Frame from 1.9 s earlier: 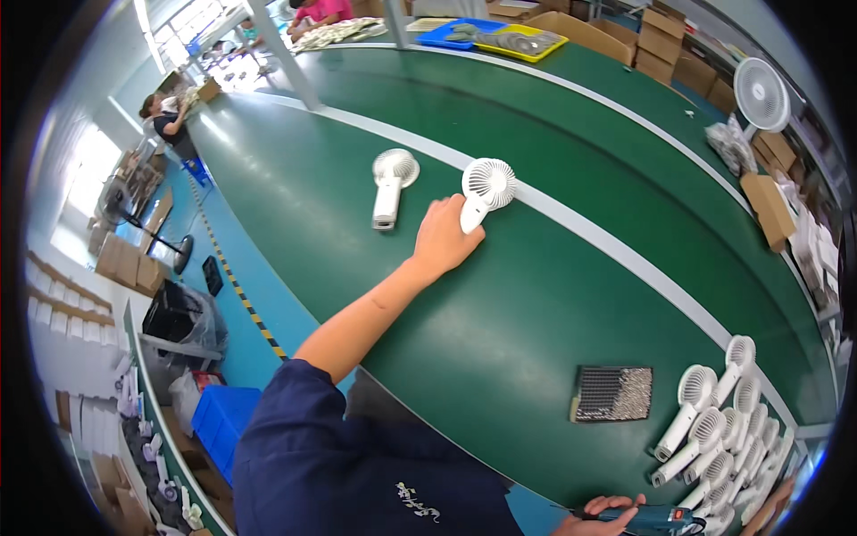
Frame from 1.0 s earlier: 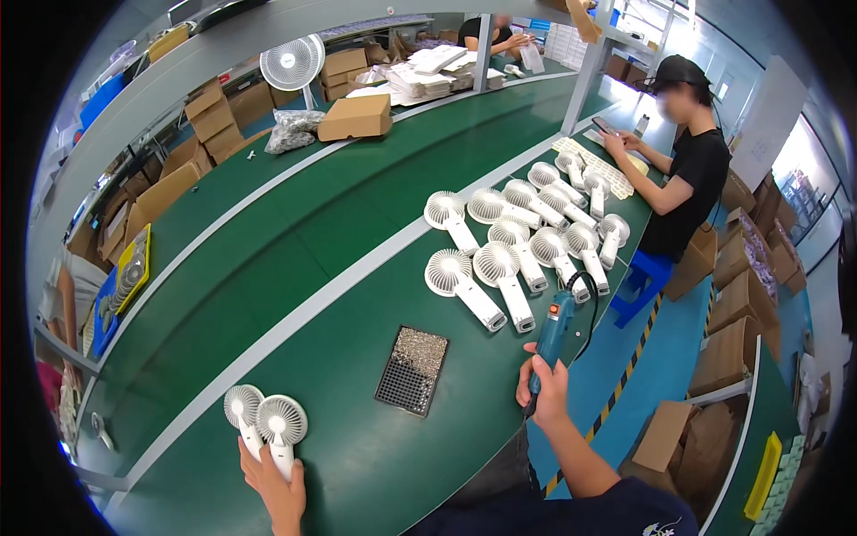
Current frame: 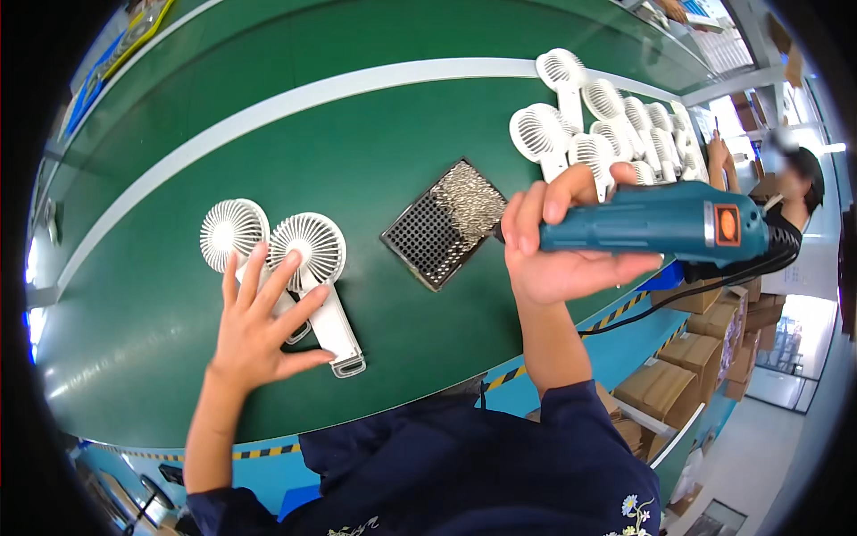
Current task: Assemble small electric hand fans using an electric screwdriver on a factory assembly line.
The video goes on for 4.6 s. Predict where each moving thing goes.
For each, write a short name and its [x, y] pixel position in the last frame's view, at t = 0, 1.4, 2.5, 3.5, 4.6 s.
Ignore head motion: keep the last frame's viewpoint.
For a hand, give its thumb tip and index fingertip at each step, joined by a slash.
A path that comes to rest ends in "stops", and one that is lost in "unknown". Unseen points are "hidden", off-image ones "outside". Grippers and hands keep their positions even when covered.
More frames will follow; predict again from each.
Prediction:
teal electric screwdriver: [643, 225] [598, 234] [538, 327] [555, 289] [484, 366]
white handheld fan: [317, 281] hidden hidden [349, 260] hidden
white handheld fan: [252, 261] hidden hidden [277, 280] hidden
right hand: [669, 275]/[623, 155] [638, 297]/[565, 161] [596, 382]/[506, 262] [615, 326]/[521, 206] [493, 358]/[490, 298]

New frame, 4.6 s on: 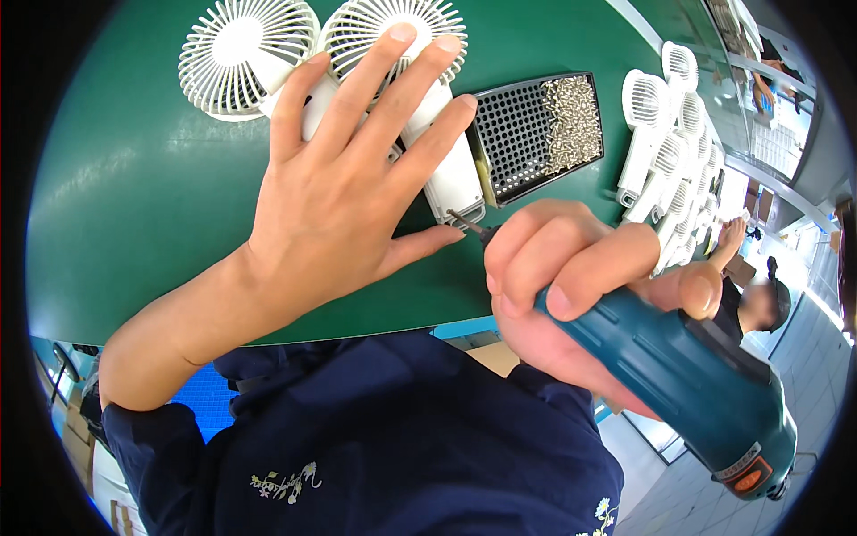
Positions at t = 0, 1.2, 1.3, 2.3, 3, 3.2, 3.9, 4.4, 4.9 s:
teal electric screwdriver: [663, 362] [691, 300] [689, 303] [693, 281] [700, 302] [697, 326] [648, 393] [624, 407] [646, 373]
white handheld fan: hidden [274, 112] [274, 112] [297, 133] [319, 143] [316, 142] hidden hidden [315, 150]
right hand: [665, 352]/[733, 294] [699, 357]/[737, 220] [699, 358]/[736, 222] [709, 341]/[737, 207] [705, 353]/[742, 219] [711, 388]/[761, 267] [652, 460]/[728, 337] [622, 470]/[713, 355] [657, 433]/[718, 299]

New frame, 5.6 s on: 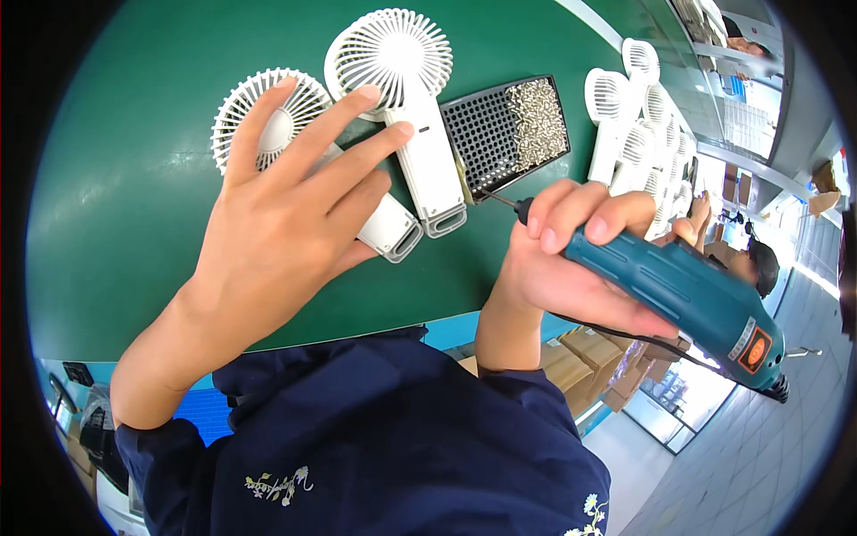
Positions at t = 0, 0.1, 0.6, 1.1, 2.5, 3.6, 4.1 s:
teal electric screwdriver: [663, 288] [666, 278] [664, 255] [668, 247] [599, 386] [473, 262] [535, 226]
white handheld fan: [308, 158] [309, 157] [314, 156] [313, 157] [310, 161] [237, 232] [191, 170]
left hand: [347, 244]/[366, 187] [347, 244]/[367, 186] [350, 242]/[370, 183] [349, 243]/[368, 186] [362, 241]/[372, 189] [322, 301]/[329, 245] [277, 249]/[290, 176]
right hand: [676, 346]/[716, 222] [674, 340]/[710, 213] [668, 318]/[665, 195] [671, 311]/[624, 201] [611, 429]/[646, 300] [395, 300]/[402, 293] [467, 250]/[474, 229]

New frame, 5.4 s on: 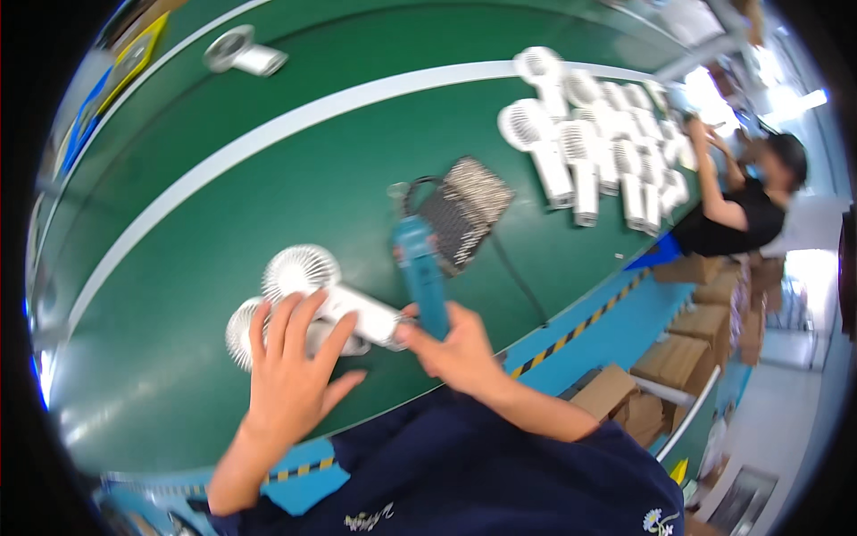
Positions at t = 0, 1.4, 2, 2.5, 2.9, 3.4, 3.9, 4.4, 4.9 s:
teal electric screwdriver: [422, 275] [519, 282] [556, 263] [557, 266] [545, 272] [565, 271] [609, 270] [617, 247] [585, 181]
white handheld fan: [328, 295] [288, 285] [436, 96] [663, 133] [671, 147] [678, 157] hidden hidden hidden
white handheld fan: [274, 335] [241, 305] [379, 67] [648, 98] [665, 118] [664, 121] hidden hidden hidden
white handheld fan: [244, 54] [244, 54] [244, 54] [244, 54] [244, 54] [244, 54] [339, 27] [330, 156] [329, 244]
left hand: [352, 375]/[348, 317] [290, 338]/[251, 319] [396, 156]/[374, 112] [632, 132]/[628, 109] [655, 146]/[648, 126] [644, 123]/[649, 99] [391, 31]/[364, 19] [316, 156]/[337, 156] [352, 270]/[352, 236]
right hand: [401, 326]/[407, 318] [482, 309]/[483, 298] [527, 277]/[523, 268] [532, 274]/[527, 264] [516, 275]/[517, 268] [538, 274]/[537, 265] [576, 273]/[567, 267] [628, 254]/[599, 219] [636, 228]/[564, 124]

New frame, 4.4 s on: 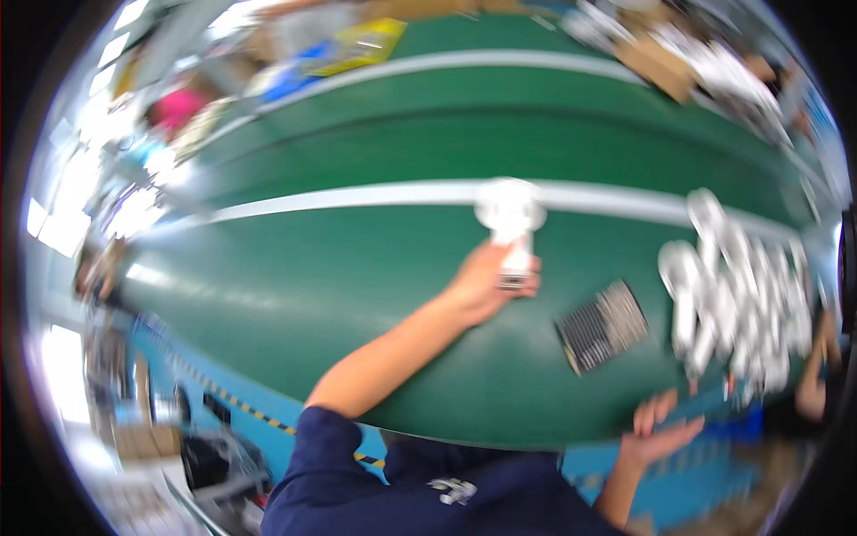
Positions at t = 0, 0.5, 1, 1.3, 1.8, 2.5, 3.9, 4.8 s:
teal electric screwdriver: [696, 405] [689, 342] [703, 338] [697, 344] [657, 353] [659, 344] [619, 387] [649, 365]
white handheld fan: [512, 228] [488, 296] [485, 303] [484, 299] [493, 294] [506, 297] [515, 293] [474, 278]
left hand: [514, 235]/[528, 242] [505, 333]/[514, 309] [516, 343]/[520, 312] [514, 343]/[516, 310] [535, 371]/[523, 330] [534, 371]/[524, 337] [518, 318]/[531, 327] [507, 322]/[503, 309]
right hand: [702, 413]/[694, 375] [707, 389]/[691, 294] [719, 382]/[707, 286] [718, 388]/[708, 292] [696, 380]/[669, 308] [697, 361]/[659, 294] [648, 438]/[592, 338] [677, 406]/[633, 312]

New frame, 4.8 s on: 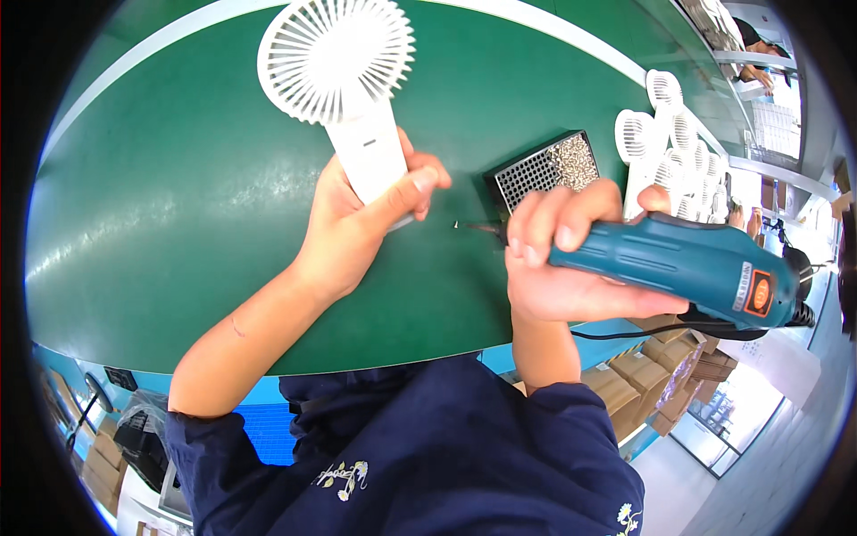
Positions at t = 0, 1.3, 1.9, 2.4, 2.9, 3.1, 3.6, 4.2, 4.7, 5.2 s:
teal electric screwdriver: [663, 265] [659, 227] [663, 230] [665, 301] [650, 353] [632, 349] [650, 256] [638, 279] [634, 289] [623, 331]
white handheld fan: [352, 107] [408, 125] [383, 132] [399, 130] [403, 135] [400, 134] [385, 133] stops
left hand: [422, 174]/[412, 152] [462, 244]/[451, 206] [464, 237]/[440, 222] [410, 159]/[447, 191] [409, 155]/[445, 187] [406, 156]/[443, 186] [401, 158]/[448, 177] [403, 155]/[441, 174] [404, 154]/[441, 176] [396, 154]/[438, 176]
right hand: [683, 322]/[656, 186] [707, 265]/[682, 178] [698, 264]/[679, 176] [699, 354]/[713, 240] [681, 390]/[662, 279] [675, 381]/[640, 271] [674, 306]/[626, 199] [675, 347]/[672, 182] [676, 360]/[670, 194] [653, 398]/[661, 246]

